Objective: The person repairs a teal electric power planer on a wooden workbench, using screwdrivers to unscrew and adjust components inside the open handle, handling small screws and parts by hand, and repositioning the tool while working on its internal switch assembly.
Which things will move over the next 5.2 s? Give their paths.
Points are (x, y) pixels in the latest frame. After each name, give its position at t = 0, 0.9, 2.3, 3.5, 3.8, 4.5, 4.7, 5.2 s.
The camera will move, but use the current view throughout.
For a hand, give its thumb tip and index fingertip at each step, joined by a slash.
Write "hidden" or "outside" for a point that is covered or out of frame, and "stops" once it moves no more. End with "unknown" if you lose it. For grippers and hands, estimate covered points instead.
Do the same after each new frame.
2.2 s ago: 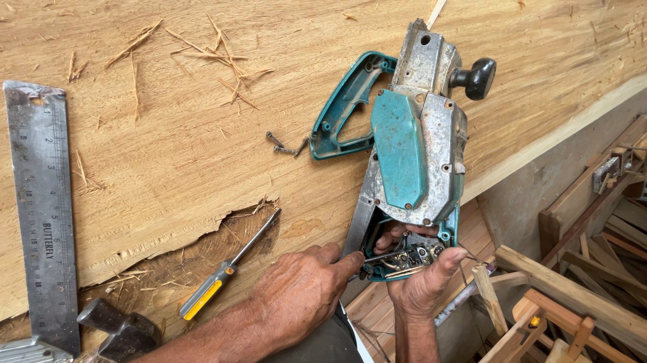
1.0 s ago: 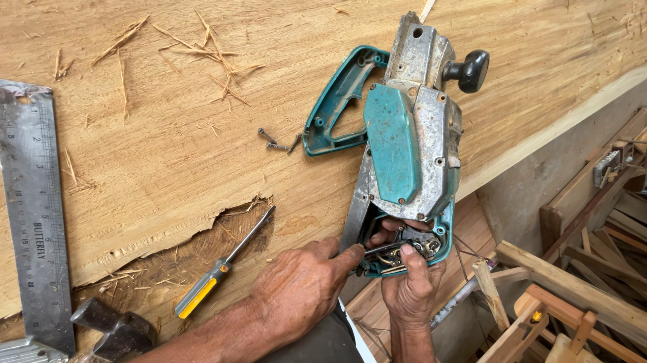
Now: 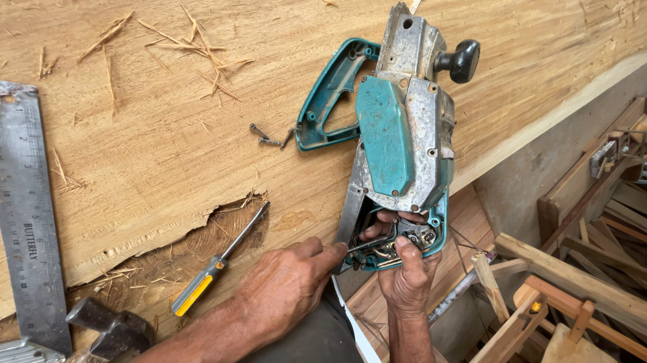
teal and silver electric planer: (400, 148) (403, 147) (406, 148) (398, 142) (391, 139) (380, 141) stops
red-handled screwdriver: (351, 249) (345, 252) (360, 251) (357, 249) (297, 252) (104, 204) (107, 196) (118, 191)
left hand: (330, 273)/(342, 249) (328, 273)/(338, 253) (347, 276)/(357, 253) (339, 264)/(350, 244) (290, 263)/(294, 236) (109, 213)/(86, 190) (118, 202)/(96, 183) (130, 193)/(99, 171)
right hand: (400, 241)/(403, 213) (409, 239)/(405, 214) (461, 245)/(406, 216) (452, 240)/(400, 208) (442, 231)/(390, 195) (424, 215)/(374, 182) (421, 213)/(372, 182) (413, 209)/(367, 177)

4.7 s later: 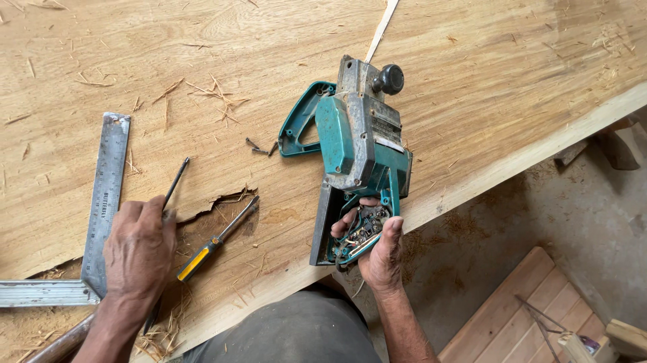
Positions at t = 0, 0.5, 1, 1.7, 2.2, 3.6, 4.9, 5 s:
teal and silver electric planer: (359, 164) (358, 163) (357, 164) (372, 163) (374, 162) (379, 161) stops
red-handled screwdriver: (165, 203) (171, 195) (169, 197) (170, 217) stops
yellow and grey screwdriver: (217, 239) (217, 239) (217, 239) (221, 237) (232, 229) (241, 236) stops
left hand: (173, 217)/(163, 204) (181, 209)/(165, 193) (185, 225)/(168, 200) (228, 259)/(222, 233) (248, 262)/(246, 235) (257, 267)/(257, 237) (262, 267)/(263, 237) (262, 267)/(263, 236)
right hand: (402, 222)/(364, 203) (392, 217)/(358, 198) (393, 221)/(358, 200) (425, 233)/(383, 212) (428, 241)/(385, 218) (429, 241)/(390, 221) stops

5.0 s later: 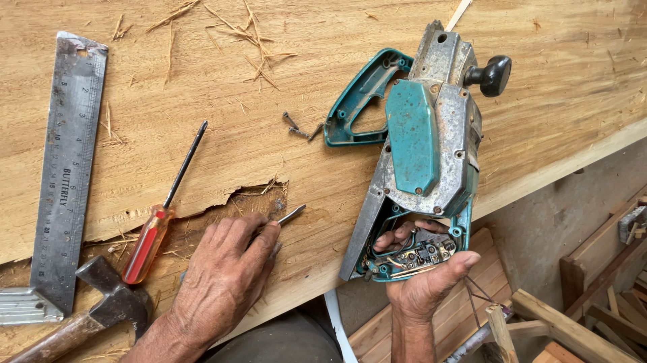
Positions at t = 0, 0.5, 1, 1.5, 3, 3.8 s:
left hand: (270, 260)/(276, 225) (269, 258)/(274, 223) (269, 257)/(274, 223) (268, 257)/(274, 221) (267, 253)/(273, 218) (260, 246)/(261, 215)
right hand: (478, 262)/(420, 227) (476, 264)/(418, 226) (474, 264)/(419, 224) (474, 262)/(419, 224) (473, 264)/(418, 219) (469, 255)/(418, 209)

